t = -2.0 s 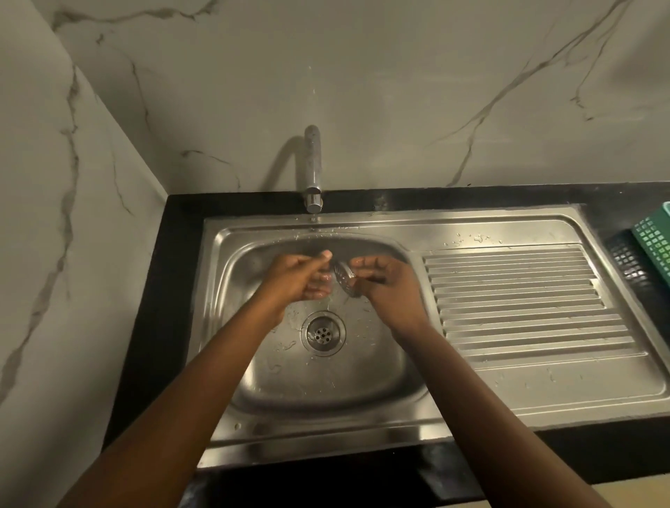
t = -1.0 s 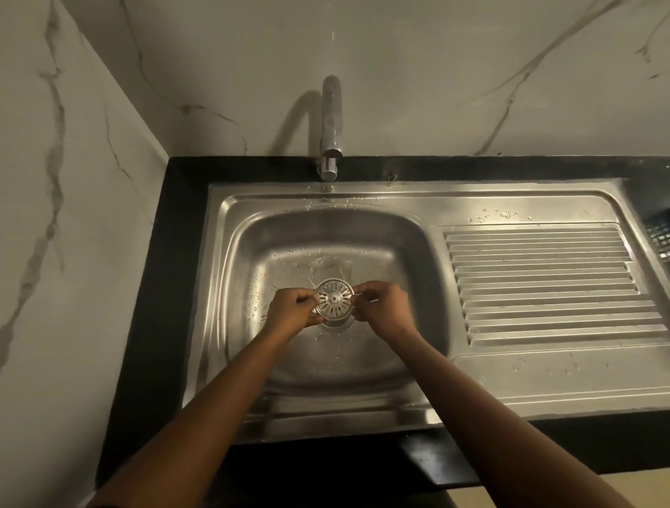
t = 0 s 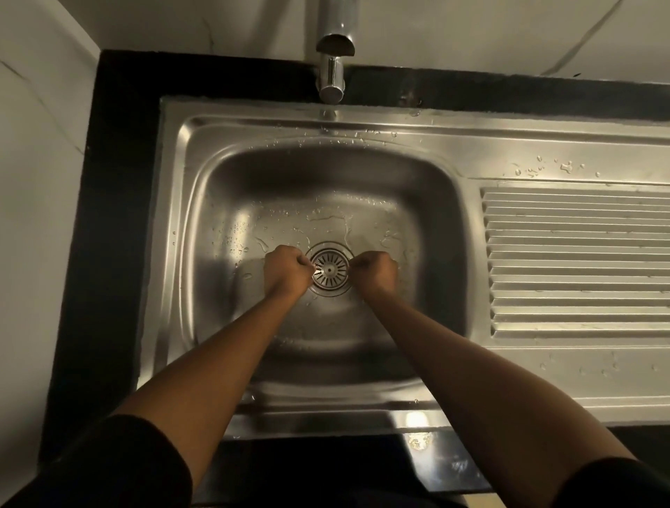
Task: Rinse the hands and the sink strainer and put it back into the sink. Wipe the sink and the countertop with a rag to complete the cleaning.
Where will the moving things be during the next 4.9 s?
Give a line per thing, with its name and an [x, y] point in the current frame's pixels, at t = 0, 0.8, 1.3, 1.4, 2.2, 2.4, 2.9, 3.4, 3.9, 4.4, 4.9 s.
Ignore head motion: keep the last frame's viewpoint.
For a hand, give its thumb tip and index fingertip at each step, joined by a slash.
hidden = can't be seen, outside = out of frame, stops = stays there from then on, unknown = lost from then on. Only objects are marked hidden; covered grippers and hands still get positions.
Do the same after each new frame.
left hand: [307, 270]/[311, 271] [313, 260]/[316, 261] [343, 280]/[346, 278] [364, 279]/[370, 281] outside outside outside outside outside outside outside
right hand: [355, 269]/[349, 265] [355, 266]/[346, 261] [381, 299]/[368, 283] [399, 296]/[389, 280] outside outside outside outside outside outside outside

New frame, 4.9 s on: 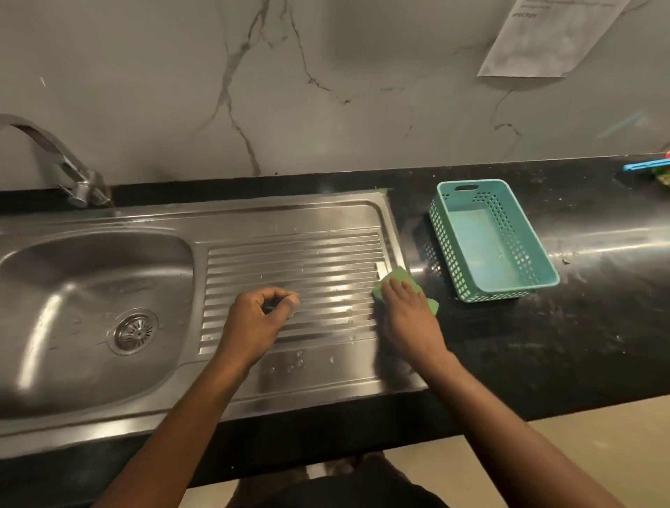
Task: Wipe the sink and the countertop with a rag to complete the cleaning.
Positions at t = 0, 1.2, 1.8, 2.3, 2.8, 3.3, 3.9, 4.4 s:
green cleaning rag: [403, 289] [343, 329] [219, 367] [377, 359] [211, 386] [308, 336] [304, 316] [217, 330]
left hand: [294, 296]/[298, 299] [246, 325]/[252, 324] [201, 324]/[208, 325] [198, 324]/[204, 326] [200, 315]/[206, 318] [186, 304]/[193, 306] [172, 304]/[180, 306] [165, 297]/[174, 298]
right hand: [386, 311]/[387, 281] [340, 352]/[336, 320] [173, 409]/[176, 363] [385, 381]/[369, 360] [192, 432]/[187, 394] [320, 356]/[317, 330] [287, 331]/[306, 296] [228, 353]/[212, 323]

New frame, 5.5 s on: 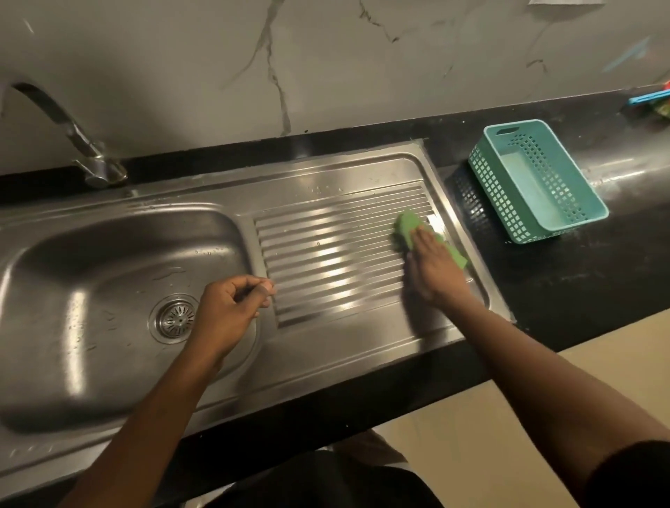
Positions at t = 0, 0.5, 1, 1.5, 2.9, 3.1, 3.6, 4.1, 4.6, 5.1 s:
green cleaning rag: [425, 237] [283, 257] [412, 216] [270, 259] [399, 193] [409, 195] [311, 212] [405, 194] [262, 225] [400, 195]
left hand: [266, 282]/[274, 285] [260, 265]/[266, 266] [253, 263]/[261, 263] [238, 257]/[244, 256] [244, 275]/[251, 270] [252, 269]/[257, 265] [237, 261]/[241, 256] [238, 261]/[243, 257] [224, 259]/[229, 254] [225, 264]/[230, 259]
right hand: [410, 253]/[415, 230] [270, 295]/[259, 261] [404, 233]/[404, 212] [248, 292]/[242, 260] [400, 213]/[401, 195] [391, 204]/[401, 188] [314, 235]/[304, 211] [384, 202]/[395, 192] [267, 253]/[250, 228] [397, 203]/[396, 189]

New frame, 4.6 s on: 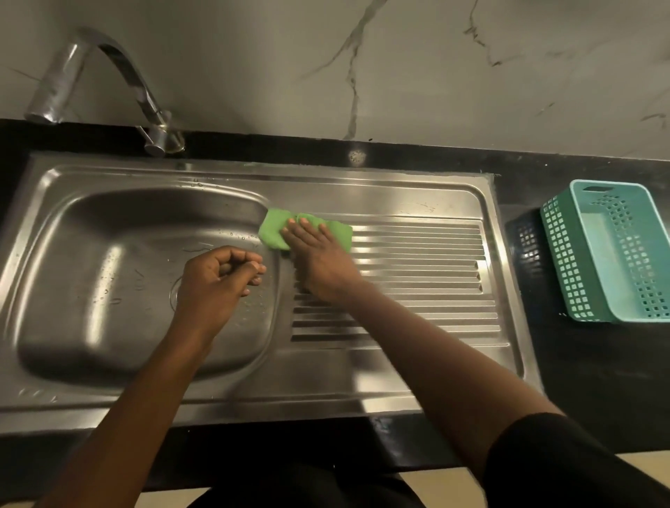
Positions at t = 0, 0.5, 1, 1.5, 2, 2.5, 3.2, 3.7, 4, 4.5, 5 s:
green cleaning rag: [300, 230] [452, 232] [315, 206] [453, 204] [307, 199] [452, 230] [276, 278] [435, 292] [337, 293] [291, 353] [327, 376]
left hand: [254, 263]/[259, 259] [253, 268]/[259, 265] [229, 269]/[234, 265] [249, 274]/[255, 270] [238, 281]/[244, 277] [242, 286]/[248, 283] [208, 309]/[213, 306] [205, 330]/[210, 327] [214, 355]/[221, 351] [207, 377]/[215, 373] [161, 381]/[167, 380]
right hand: [298, 260]/[287, 229] [447, 240]/[450, 224] [293, 218]/[304, 192] [445, 225]/[448, 207] [286, 220]/[288, 194] [441, 244]/[444, 222] [263, 303]/[253, 275] [423, 308]/[427, 280] [320, 318]/[323, 283] [293, 381]/[272, 353] [321, 406]/[301, 374]

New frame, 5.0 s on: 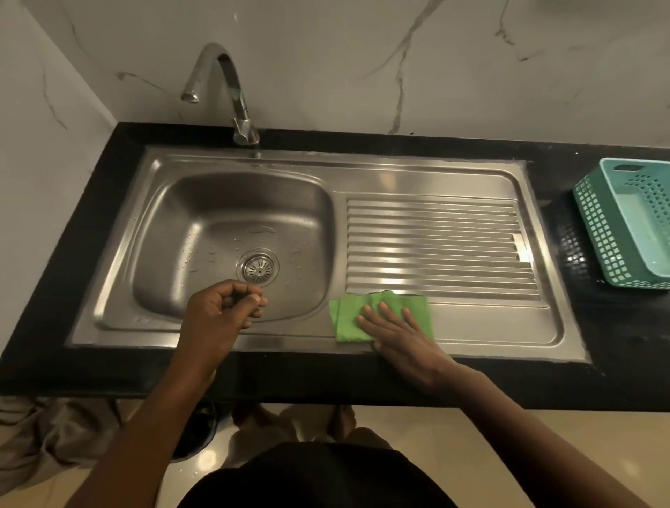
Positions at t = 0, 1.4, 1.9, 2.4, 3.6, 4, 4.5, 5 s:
green cleaning rag: [380, 316] [277, 327] [112, 311] [109, 225] [146, 324] [244, 194] [312, 167] [185, 161]
left hand: [254, 297]/[260, 294] [130, 281]/[135, 277] [28, 285]/[57, 276] [26, 276]/[45, 266] [62, 252]/[75, 236] [122, 246]/[131, 231] [140, 236]/[148, 222] [118, 231]/[129, 220]
right hand: [375, 341]/[357, 314] [279, 354]/[257, 330] [90, 344]/[89, 308] [97, 252]/[118, 222] [160, 334]/[152, 330] [255, 191]/[252, 181] [299, 196]/[312, 161] [181, 189]/[175, 157]

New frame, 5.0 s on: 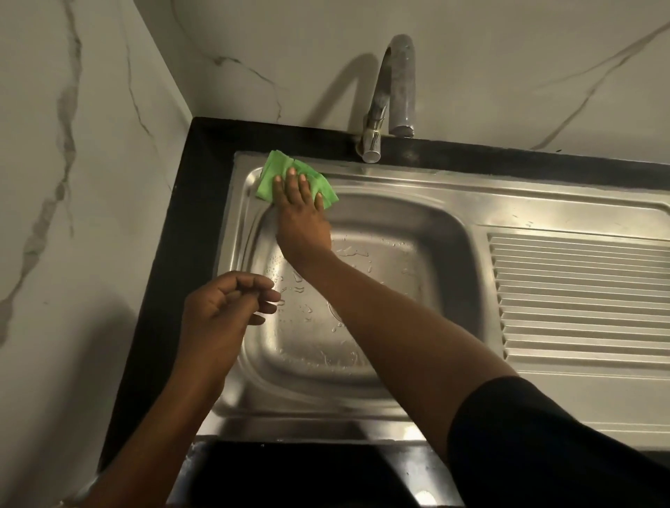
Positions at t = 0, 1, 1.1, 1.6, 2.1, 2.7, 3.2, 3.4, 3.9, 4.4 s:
green cleaning rag: [294, 180] [477, 178] [459, 178] [309, 183] [314, 135] [237, 223] [328, 312] [324, 244] [262, 297] [330, 376]
left hand: [250, 296]/[270, 285] [252, 314]/[271, 303] [250, 313]/[270, 304] [255, 306]/[277, 292] [242, 313]/[260, 304] [223, 318]/[243, 307] [219, 320]/[239, 309] [213, 329]/[233, 315] [205, 328]/[225, 311] [224, 314]/[244, 297]
right hand: [287, 215]/[281, 174] [470, 191]/[471, 173] [437, 190]/[446, 168] [303, 216]/[299, 178] [321, 164]/[319, 136] [247, 256]/[229, 230] [344, 297]/[329, 294] [315, 250]/[314, 241] [211, 308]/[256, 300] [321, 369]/[349, 376]

